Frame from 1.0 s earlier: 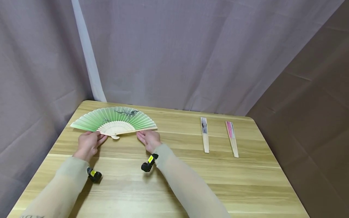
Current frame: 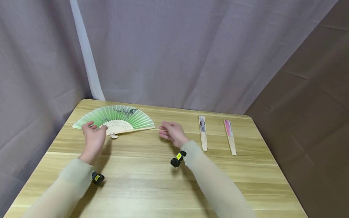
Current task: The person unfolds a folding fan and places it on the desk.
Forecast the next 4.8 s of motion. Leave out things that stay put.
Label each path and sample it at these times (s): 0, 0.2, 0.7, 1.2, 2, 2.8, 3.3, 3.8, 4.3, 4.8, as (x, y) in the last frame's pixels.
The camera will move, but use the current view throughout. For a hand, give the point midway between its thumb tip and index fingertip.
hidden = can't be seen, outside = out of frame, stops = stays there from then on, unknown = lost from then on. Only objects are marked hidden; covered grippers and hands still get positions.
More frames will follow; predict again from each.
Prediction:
white floral folding fan: (203, 132) (203, 132) (203, 132) (203, 132) (203, 131) (198, 129) (194, 128) (196, 128) (198, 126) (186, 124)
left hand: (107, 123) (128, 122) (171, 131) (197, 141) (211, 149) (208, 145) (206, 145) (204, 146) (202, 146) (189, 140)
right hand: (169, 123) (182, 120) (208, 123) (213, 126) (212, 130) (209, 133) (205, 135) (203, 130) (203, 129) (191, 126)

